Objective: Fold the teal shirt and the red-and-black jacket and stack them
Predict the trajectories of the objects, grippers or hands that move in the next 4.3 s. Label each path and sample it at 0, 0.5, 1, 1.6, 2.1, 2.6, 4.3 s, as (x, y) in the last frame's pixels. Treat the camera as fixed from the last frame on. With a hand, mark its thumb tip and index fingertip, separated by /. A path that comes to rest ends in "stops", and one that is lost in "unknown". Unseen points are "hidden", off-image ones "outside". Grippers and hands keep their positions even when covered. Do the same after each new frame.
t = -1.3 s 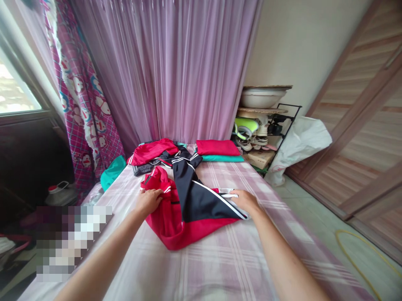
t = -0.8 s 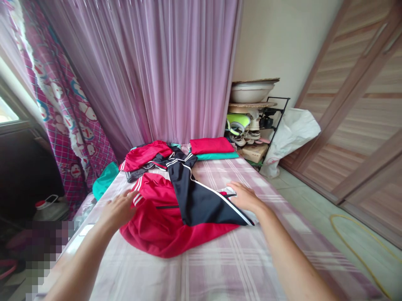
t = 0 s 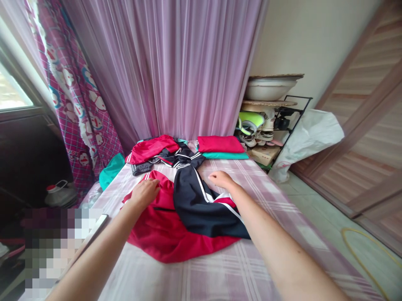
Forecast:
red-and-black track jacket: (181, 213) (183, 216) (190, 195) (189, 193) (192, 208) (193, 206) (209, 204)
left hand: (159, 188)/(160, 184) (163, 182)/(162, 182) (175, 165)/(175, 162) (187, 206)/(191, 205) (185, 219)/(186, 220) (157, 209)/(152, 212) (155, 186)/(149, 188)
right hand: (208, 180)/(210, 186) (201, 173)/(204, 176) (216, 156)/(216, 155) (221, 186)/(217, 181) (229, 213)/(234, 219) (235, 186)/(235, 191) (255, 179)/(253, 177)

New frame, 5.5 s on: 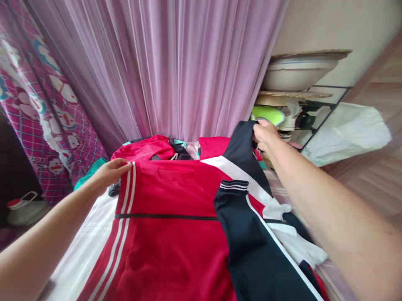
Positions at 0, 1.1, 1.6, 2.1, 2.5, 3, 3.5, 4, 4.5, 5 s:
red-and-black track jacket: (204, 230) (202, 223) (202, 234) (196, 248) (196, 256) (193, 251) (192, 242) (193, 243) (194, 250) (196, 242)
right hand: (247, 125)/(244, 121) (285, 261)/(279, 261) (301, 257)/(293, 255) outside/(226, 287) outside (205, 292)/(206, 295) (166, 199)/(172, 189) (167, 188)/(169, 185) (178, 184)/(180, 181) (149, 180)/(149, 176)

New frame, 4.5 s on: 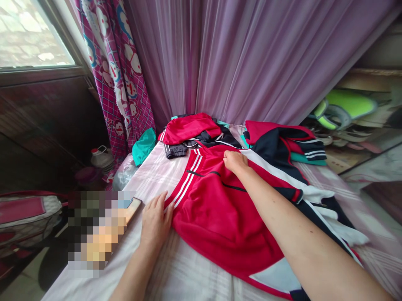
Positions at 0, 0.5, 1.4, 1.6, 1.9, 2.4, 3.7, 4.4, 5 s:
red-and-black track jacket: (242, 213) (244, 208) (241, 207) (238, 207) (240, 205) (242, 202) (247, 207) (271, 219) (258, 195)
left hand: (172, 203)/(171, 194) (174, 205)/(173, 198) (163, 208)/(163, 201) (163, 209)/(164, 204) (164, 208)/(163, 206) (164, 208)/(162, 208) (212, 245)/(210, 228) (193, 239)/(195, 221) (188, 184)/(184, 172)
right hand: (225, 159)/(224, 158) (200, 150)/(198, 147) (205, 162)/(206, 151) (235, 175)/(239, 168) (254, 172)/(257, 166) (266, 166)/(268, 162) (328, 215)/(321, 208) outside (353, 193)/(350, 189)

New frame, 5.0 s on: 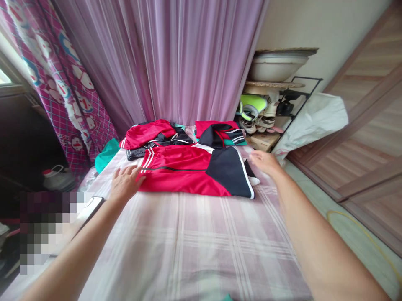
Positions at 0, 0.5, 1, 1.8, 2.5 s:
red-and-black track jacket: (196, 171) (194, 172) (199, 186) (198, 184) (191, 184)
left hand: (143, 175)/(141, 168) (135, 176)/(132, 178) (139, 192)/(136, 183) (165, 199)/(162, 186) (165, 199)/(163, 187)
right hand: (246, 157)/(248, 155) (250, 183)/(248, 181) (252, 191)/(250, 181) (244, 166)/(243, 162) (227, 154)/(230, 145)

